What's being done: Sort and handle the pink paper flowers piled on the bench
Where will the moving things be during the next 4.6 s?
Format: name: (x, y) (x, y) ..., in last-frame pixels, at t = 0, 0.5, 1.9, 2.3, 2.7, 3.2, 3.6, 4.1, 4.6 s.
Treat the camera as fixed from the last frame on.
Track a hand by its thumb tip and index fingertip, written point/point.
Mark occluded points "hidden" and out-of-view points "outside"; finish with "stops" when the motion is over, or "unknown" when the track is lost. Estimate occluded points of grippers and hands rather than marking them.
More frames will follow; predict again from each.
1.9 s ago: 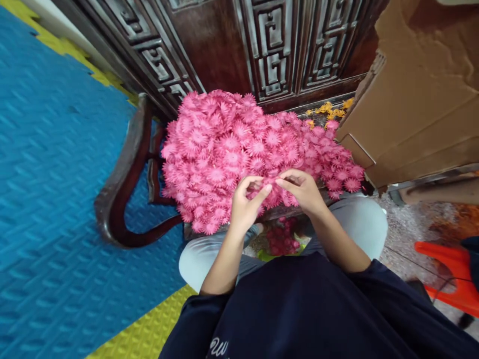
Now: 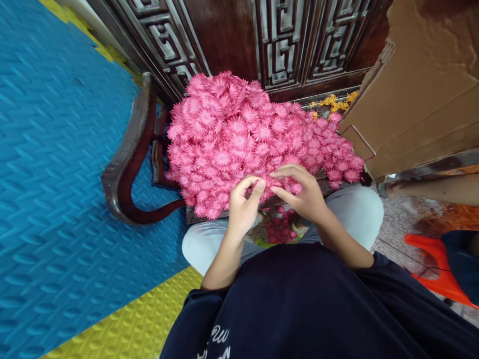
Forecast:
pink paper flower: (268, 185) (271, 191) (268, 188) (267, 185) (261, 188) (245, 184) (227, 112) hidden hidden
left hand: (265, 180)/(266, 187) (267, 185)/(264, 192) (256, 185)/(262, 184) (261, 183)/(258, 192) (256, 180)/(253, 192) (238, 179)/(233, 183) (243, 183)/(234, 180) (275, 186)/(271, 184) (293, 189)/(290, 187)
right hand: (270, 190)/(269, 181) (273, 188)/(275, 187) (275, 178)/(276, 178) (269, 179)/(271, 180) (262, 188)/(264, 190) (249, 184)/(254, 182) (222, 110)/(222, 107) (347, 151)/(345, 153) (346, 140)/(347, 141)

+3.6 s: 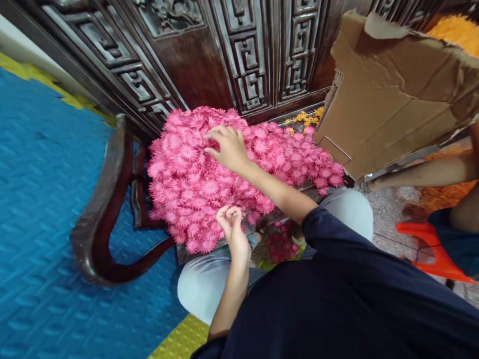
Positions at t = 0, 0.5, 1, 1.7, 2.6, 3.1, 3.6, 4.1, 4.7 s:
pink paper flower: hidden hidden (322, 146) (319, 147) (251, 177) (262, 183) (260, 145) hidden hidden
pink paper flower: hidden hidden hidden hidden (248, 201) (255, 207) (248, 205) (243, 208) (276, 203)
left hand: (237, 211)/(227, 209) (270, 207)/(265, 205) (287, 206)/(284, 204) (290, 202)/(289, 201) (246, 206)/(243, 205) (250, 214)/(247, 214) (248, 213)/(231, 200) (237, 216)/(218, 205) (274, 213)/(271, 205)
right hand: (205, 144)/(205, 141) (327, 159)/(326, 160) (324, 149)/(325, 150) (321, 142)/(323, 144) (254, 178)/(261, 184) (264, 187)/(269, 190) (260, 144)/(259, 145) (250, 209)/(246, 205) (281, 199)/(282, 204)

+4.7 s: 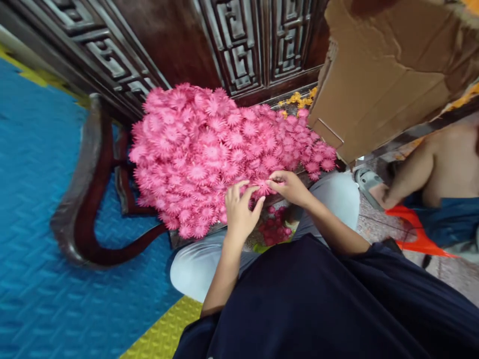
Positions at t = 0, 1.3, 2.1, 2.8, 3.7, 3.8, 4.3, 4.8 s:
pink paper flower: hidden hidden (266, 170) (255, 164) (249, 168) stops
left hand: (261, 196)/(258, 189) (288, 206)/(288, 204) (264, 174)/(262, 169) (252, 167)/(252, 162) (247, 167)/(248, 167) (246, 168)/(248, 167) (241, 166)/(241, 171) (238, 159)/(239, 169)
right hand: (268, 182)/(270, 187) (315, 168)/(317, 168) (268, 170)/(266, 166) (258, 166)/(255, 161) (250, 175)/(251, 164) (251, 171)/(252, 163) (255, 167)/(256, 165) (254, 161)/(259, 163)

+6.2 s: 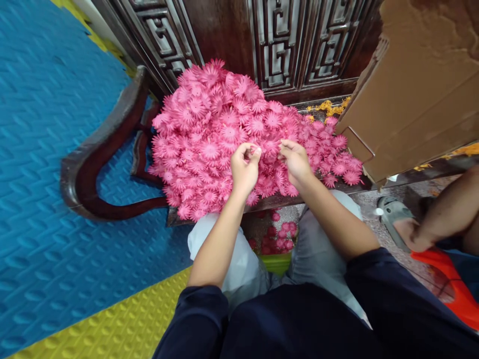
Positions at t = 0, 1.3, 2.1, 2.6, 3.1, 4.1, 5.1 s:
pink paper flower: (272, 151) (327, 112) (281, 144) hidden hidden hidden hidden
pink paper flower: (259, 150) (268, 158) (254, 147) (262, 153) stops
left hand: (262, 147)/(260, 153) (267, 155)/(265, 159) (254, 145)/(247, 152) (260, 146)/(254, 148) (260, 146)/(255, 149) (265, 154)/(261, 155) (265, 149)/(259, 150)
right hand: (276, 146)/(278, 143) (316, 121)/(313, 129) (289, 136)/(291, 141) (278, 146)/(272, 156) (264, 157)/(268, 159) (266, 152)/(270, 154) (263, 159)/(271, 158)

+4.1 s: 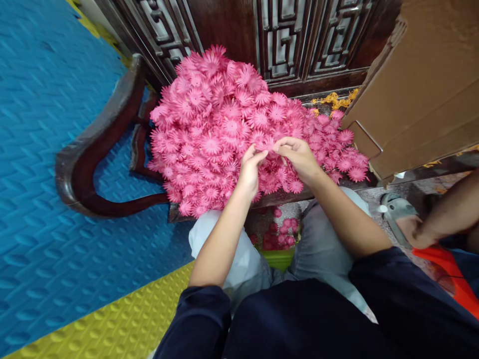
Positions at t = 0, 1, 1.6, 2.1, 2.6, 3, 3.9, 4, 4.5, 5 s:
pink paper flower: (269, 149) (269, 148) (267, 146) (263, 80) hidden hidden hidden hidden hidden hidden
pink paper flower: hidden hidden hidden (242, 145) (280, 150) (270, 149) (266, 149) (270, 151) (275, 155) (275, 156)
left hand: (269, 149)/(264, 151) (269, 144)/(263, 146) (262, 143)/(258, 143) (243, 140)/(240, 135) (270, 145)/(270, 150) (259, 143)/(259, 149) (259, 148)/(257, 145) (262, 149)/(263, 150) (275, 154)/(275, 154) (274, 155)/(275, 160)
right hand: (271, 147)/(274, 150) (267, 155)/(275, 154) (268, 152)/(276, 152) (268, 78)/(275, 96) (285, 128)/(272, 138) (271, 157)/(274, 157) (271, 158)/(274, 156) (272, 158)/(276, 156) (273, 158)/(276, 158) (276, 159)/(277, 160)

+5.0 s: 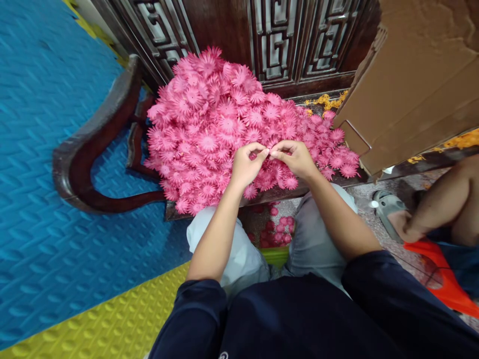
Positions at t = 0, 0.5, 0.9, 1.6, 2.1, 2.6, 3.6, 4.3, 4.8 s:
pink paper flower: (269, 151) (270, 153) (270, 152) (272, 148) (270, 147) (271, 149) (270, 144) (270, 145) (239, 128)
pink paper flower: hidden hidden hidden hidden hidden hidden hidden (279, 142) (298, 130)
left hand: (268, 150)/(270, 155) (271, 153)/(268, 157) (270, 149)/(267, 154) (273, 147)/(273, 149) (265, 147)/(268, 146) (269, 150)/(269, 150) (264, 147)/(266, 147) (267, 147)/(270, 147) (229, 134)/(231, 135)
right hand: (269, 153)/(271, 155) (269, 156)/(271, 158) (271, 153)/(271, 155) (271, 150)/(274, 149) (274, 147)/(276, 149) (274, 145)/(273, 146) (279, 139)/(277, 144) (281, 136)/(277, 141) (305, 127)/(304, 129)

